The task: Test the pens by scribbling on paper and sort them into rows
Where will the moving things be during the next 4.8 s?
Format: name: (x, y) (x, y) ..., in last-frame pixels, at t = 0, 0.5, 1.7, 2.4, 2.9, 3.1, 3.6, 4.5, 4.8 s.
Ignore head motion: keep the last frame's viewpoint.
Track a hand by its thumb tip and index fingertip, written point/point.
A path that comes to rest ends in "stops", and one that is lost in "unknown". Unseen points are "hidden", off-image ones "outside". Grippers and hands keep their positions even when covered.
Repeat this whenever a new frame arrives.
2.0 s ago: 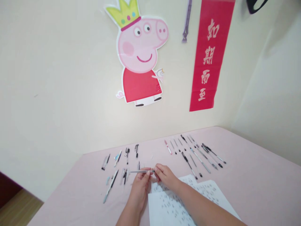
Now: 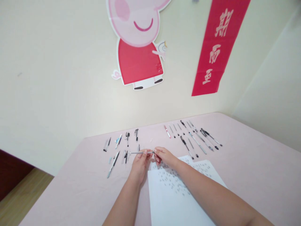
gray pen with black end: (142, 153) (147, 152) (179, 164) (177, 177) (177, 179) (177, 178) (177, 179) (177, 179) (180, 173)
left hand: (148, 150)/(150, 151) (150, 151)/(153, 154) (158, 164)/(161, 164) (165, 178)/(167, 174) (165, 178)/(166, 175) (165, 178)/(166, 175) (165, 178)/(166, 175) (165, 179)/(167, 175) (164, 175)/(166, 175)
right hand: (153, 149)/(156, 158) (154, 151)/(150, 145) (166, 167)/(167, 171) (173, 188)/(170, 190) (173, 188)/(169, 190) (173, 189)/(169, 191) (174, 188)/(170, 190) (175, 189)/(170, 191) (172, 182)/(171, 183)

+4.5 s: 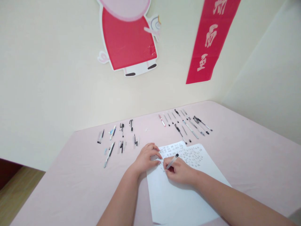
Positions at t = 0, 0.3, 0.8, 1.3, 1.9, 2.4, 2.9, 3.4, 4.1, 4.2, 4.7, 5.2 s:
gray pen with black end: (172, 162) (175, 157) (177, 155) (179, 151) (176, 148) (178, 144) (175, 142) (173, 144) (171, 143) (169, 142) (163, 144) (173, 137)
left hand: (161, 163)/(162, 160) (159, 160)/(162, 160) (155, 151)/(158, 151) (149, 141)/(152, 137) (146, 129)/(148, 129) (154, 138)/(155, 137) (155, 142)/(157, 140) (157, 144)/(160, 144) (156, 143)/(159, 143) (153, 142)/(157, 142) (149, 141)/(153, 138) (151, 140)/(152, 133)
right hand: (170, 171)/(166, 173) (168, 165)/(166, 167) (168, 160)/(164, 161) (169, 153)/(169, 154) (172, 148)/(165, 148) (174, 144)/(172, 143) (173, 143)/(171, 142) (172, 144)/(168, 143) (172, 143)/(168, 141) (174, 142)/(170, 140) (171, 148)/(168, 147) (178, 143)/(180, 147)

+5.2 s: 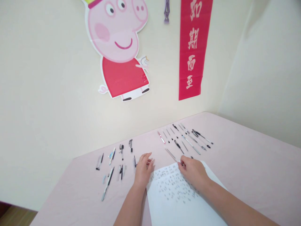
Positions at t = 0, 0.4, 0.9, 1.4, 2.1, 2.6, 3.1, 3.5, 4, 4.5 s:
gray pen with black end: (173, 157) (178, 155) stops
left hand: (152, 161)/(153, 154) (153, 164)/(155, 158) (154, 165)/(155, 159) (153, 164)/(156, 159) (144, 163)/(149, 157) (135, 163)/(137, 158) (139, 166)/(144, 163) (141, 166)/(144, 168) (139, 168)/(141, 165) (137, 166)/(138, 163)
right hand: (180, 162)/(182, 167) (182, 160)/(185, 164) (182, 161)/(186, 164) (174, 170)/(177, 175) (173, 176)/(176, 181) (173, 176)/(176, 181) (173, 175)/(176, 181) (173, 175)/(176, 181) (172, 176)/(173, 180) (147, 163)/(143, 163)

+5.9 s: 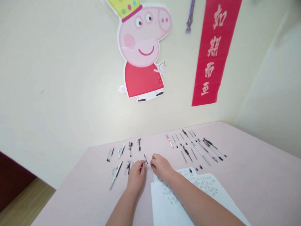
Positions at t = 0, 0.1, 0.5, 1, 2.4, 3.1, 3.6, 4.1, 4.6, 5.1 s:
right hand: (153, 165)/(151, 167) (152, 164)/(150, 166) (154, 157)/(150, 157) (151, 159)/(149, 160) (152, 163)/(151, 165) (152, 156)/(150, 157) (150, 159)/(149, 160) (150, 163)/(146, 162) (148, 169)/(147, 165) (153, 163)/(153, 163)

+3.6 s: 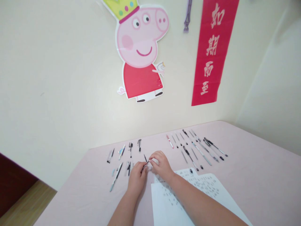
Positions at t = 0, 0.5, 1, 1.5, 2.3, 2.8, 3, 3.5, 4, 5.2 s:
black ink refill: (145, 159) (145, 159) (147, 159) (150, 162) (155, 152) (159, 150) (157, 152) (150, 159) stops
right hand: (150, 160)/(149, 161) (150, 164)/(146, 163) (148, 170)/(147, 166) (153, 164)/(153, 164) (156, 156)/(152, 152) (155, 152)/(156, 152) (153, 154)/(155, 154) (151, 157)/(148, 160) (159, 153)/(157, 156) (161, 159)/(160, 155)

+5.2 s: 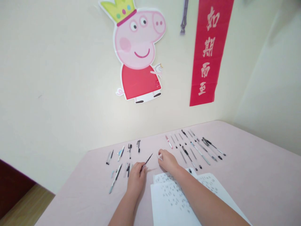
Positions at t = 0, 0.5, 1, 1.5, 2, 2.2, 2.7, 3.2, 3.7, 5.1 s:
clear pen barrel: (159, 159) (159, 159) (159, 159) (159, 159) (159, 159) (159, 159) (157, 159) (160, 150) (161, 147) (153, 155)
right hand: (160, 159)/(159, 156) (161, 166)/(158, 165) (156, 151)/(155, 152) (155, 149)/(156, 151) (153, 153)/(154, 154) (153, 154)/(153, 155) (158, 161)/(157, 157) (158, 153)/(157, 149) (159, 147)/(161, 146) (153, 153)/(152, 153)

